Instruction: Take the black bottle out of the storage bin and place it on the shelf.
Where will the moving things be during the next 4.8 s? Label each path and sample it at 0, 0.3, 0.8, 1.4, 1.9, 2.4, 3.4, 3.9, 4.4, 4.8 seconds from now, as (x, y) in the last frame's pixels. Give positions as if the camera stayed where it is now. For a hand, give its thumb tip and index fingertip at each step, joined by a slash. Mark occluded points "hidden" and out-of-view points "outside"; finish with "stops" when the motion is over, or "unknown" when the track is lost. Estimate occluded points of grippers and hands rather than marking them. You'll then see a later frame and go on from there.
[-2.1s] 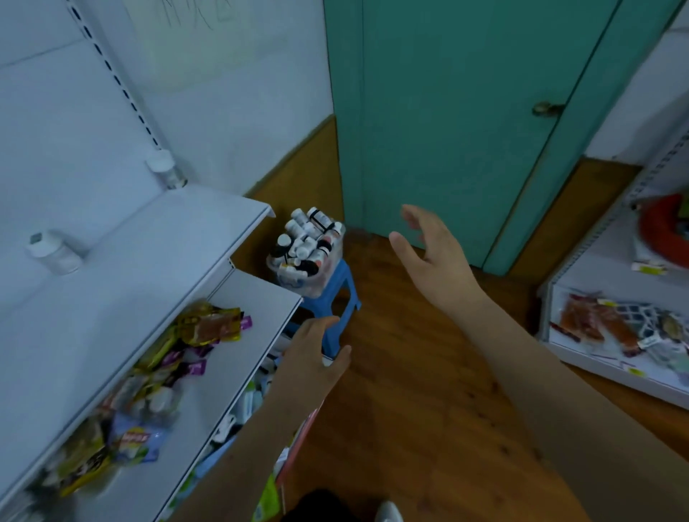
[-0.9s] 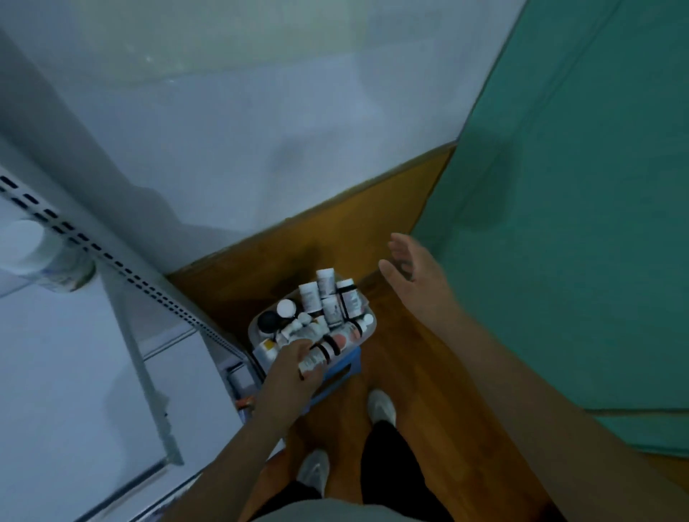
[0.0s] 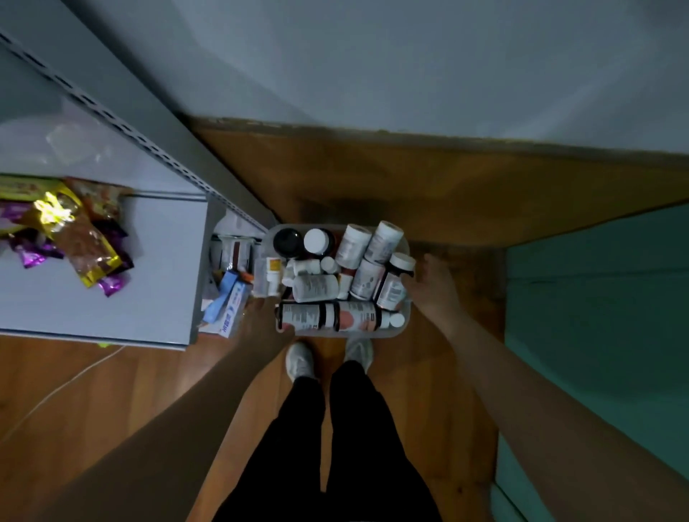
black bottle with white cap and pink label: (305, 315) (310, 316) (303, 318) (259, 315) outside hidden hidden hidden outside outside
black bottle with white cap and pink label: (394, 282) (394, 284) (390, 292) (355, 295) hidden hidden hidden hidden hidden hidden
left hand: (293, 329)/(277, 301) (299, 332)/(287, 299) (287, 341)/(275, 318) (242, 365)/(233, 348) unknown
right hand: (399, 274)/(411, 281) (382, 278)/(400, 265) (377, 291)/(392, 278) (340, 301)/(366, 274) unknown

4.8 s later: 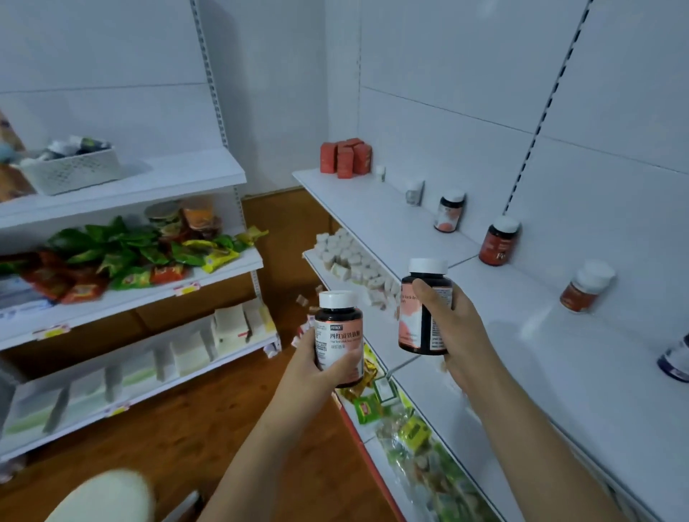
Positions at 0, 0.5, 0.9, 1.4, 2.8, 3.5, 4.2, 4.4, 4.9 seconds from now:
black bottle with white cap and pink label: (338, 337) (365, 251) (389, 211) (409, 199) hidden hidden hidden hidden hidden
black bottle with white cap and pink label: (425, 307) (430, 245) (441, 224) (444, 220) hidden hidden hidden hidden hidden
left hand: (361, 350)/(345, 324) (377, 251)/(370, 245) (398, 209)/(394, 207) (413, 203)/(416, 196) (409, 352)/(431, 346) outside unknown
right hand: (414, 288)/(415, 281) (426, 229)/(431, 236) (439, 219)/(445, 222) (443, 207)/(455, 206) (457, 357)/(496, 374) unknown

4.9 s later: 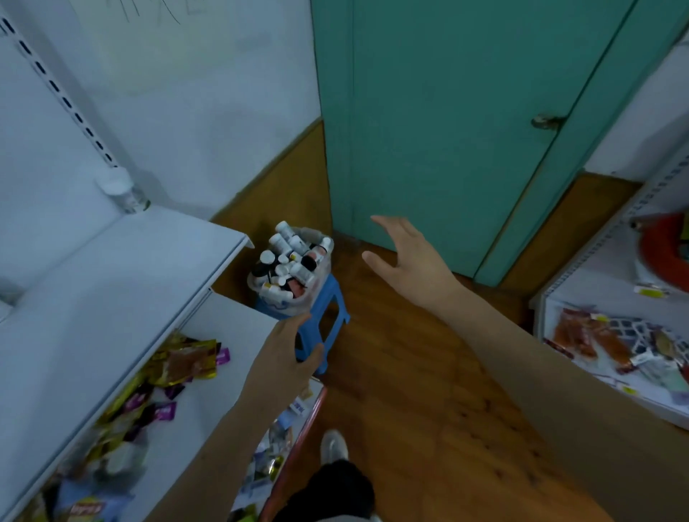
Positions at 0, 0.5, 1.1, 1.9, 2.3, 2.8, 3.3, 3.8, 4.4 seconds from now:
black bottle with white cap and pink label: (259, 271) (259, 271) (259, 271) (261, 270) (257, 267) (253, 238) (215, 154) (212, 281) outside
black bottle with white cap and pink label: (314, 257) (314, 257) (314, 257) (312, 259) (306, 253) (284, 212) (239, 116) (172, 170) outside
left hand: (322, 341)/(309, 308) (307, 254)/(295, 241) (290, 256)/(276, 259) (271, 269)/(250, 269) (268, 265)/(250, 265) (261, 233)/(241, 240) (221, 150)/(200, 154) (166, 247)/(147, 288) outside
right hand: (365, 250)/(374, 215) (318, 178)/(321, 158) (301, 206)/(298, 203) (322, 263)/(303, 258) (315, 257)/(299, 251) (287, 221)/(277, 212) (230, 114)/(218, 108) (148, 155)/(121, 161) outside

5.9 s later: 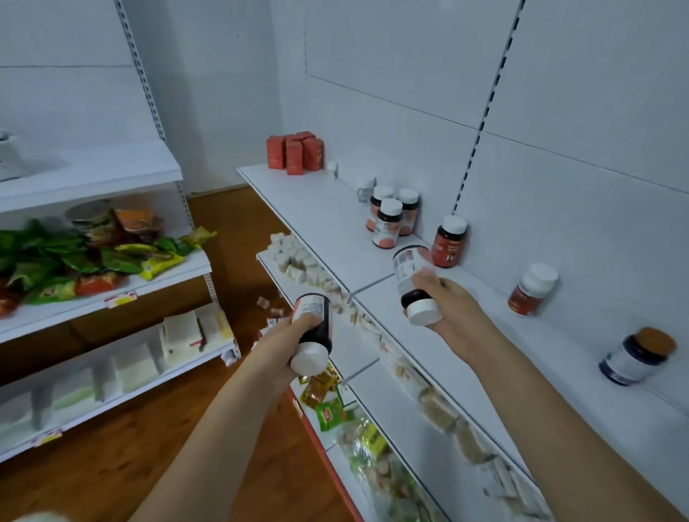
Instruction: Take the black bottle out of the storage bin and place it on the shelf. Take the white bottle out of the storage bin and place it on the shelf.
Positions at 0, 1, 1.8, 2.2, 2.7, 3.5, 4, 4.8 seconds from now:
black bottle with white cap and pink label: (311, 333) (346, 193) (364, 218) (358, 214) stops
black bottle with white cap and pink label: (416, 284) (375, 212) (415, 218) (409, 221) stops
left hand: (321, 317)/(316, 318) (351, 204)/(351, 184) (351, 230)/(362, 221) (342, 230)/(343, 214) (406, 433)/(449, 420) unknown
right hand: (411, 278)/(413, 279) (362, 205)/(380, 192) (404, 208)/(431, 209) (403, 209)/(422, 208) (522, 432)/(597, 457) unknown

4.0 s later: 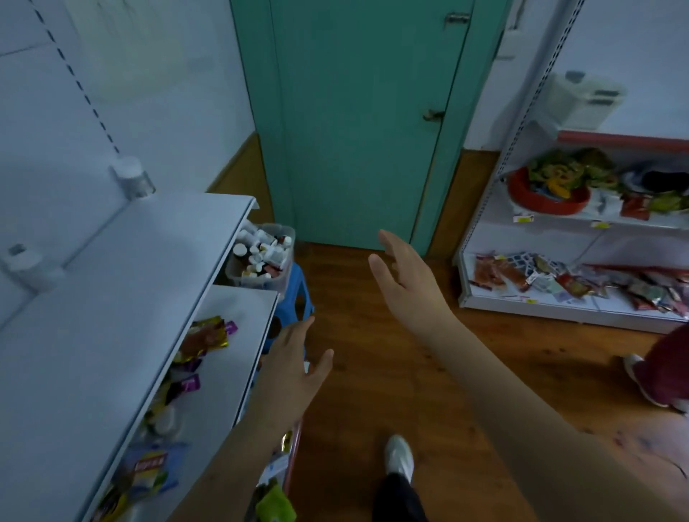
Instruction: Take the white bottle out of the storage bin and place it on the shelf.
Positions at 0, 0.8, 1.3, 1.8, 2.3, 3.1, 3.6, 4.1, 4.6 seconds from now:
white bottle with printed label: hidden (275, 258) (275, 258) (275, 258) (272, 257) (296, 243) (385, 265) (341, 317) (167, 430)
white bottle with printed label: hidden (250, 226) (250, 226) (250, 226) (249, 229) (275, 212) (347, 225) (262, 260) (60, 375)
left hand: (330, 345)/(312, 310) (322, 212)/(306, 205) (278, 207)/(272, 209) (267, 232)/(257, 244) (279, 252)/(271, 266) (301, 238)/(298, 249) (383, 260)/(374, 276) (331, 317)/(312, 346) (139, 434)/(101, 477)
right hand: (371, 252)/(381, 227) (334, 136)/(333, 131) (267, 140)/(265, 136) (243, 191)/(245, 194) (243, 231)/(242, 230) (270, 215)/(260, 221) (347, 226)/(331, 244) (258, 263)/(235, 286) (24, 382)/outside

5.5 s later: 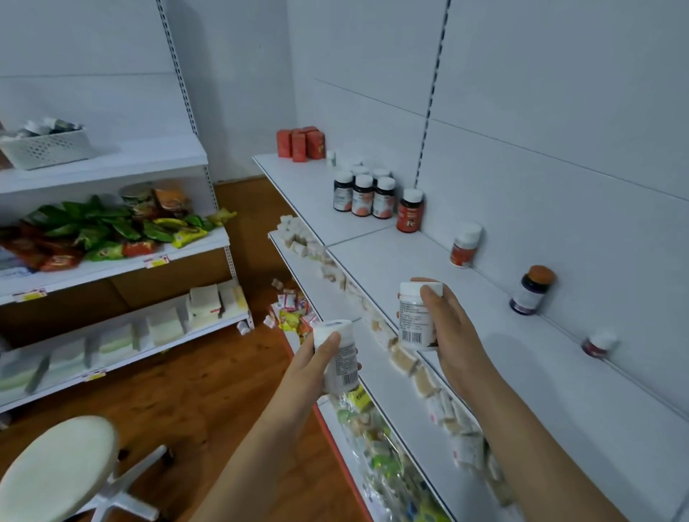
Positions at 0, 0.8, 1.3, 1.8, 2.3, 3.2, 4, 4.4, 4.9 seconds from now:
white bottle with printed label: (337, 356) (286, 189) (295, 161) (324, 162) (336, 168) hidden hidden hidden hidden
white bottle with printed label: (420, 314) (334, 173) (335, 134) (340, 155) (341, 156) hidden hidden hidden hidden
left hand: (336, 336)/(341, 323) (289, 187)/(287, 183) (301, 165)/(300, 159) (325, 172)/(330, 160) (327, 178)/(330, 160) (336, 245)/(367, 238) outside outside unknown
right hand: (421, 288)/(409, 281) (330, 160)/(334, 155) (329, 129)/(340, 123) (335, 154)/(342, 152) (351, 145)/(362, 144) (390, 210)/(424, 213) unknown

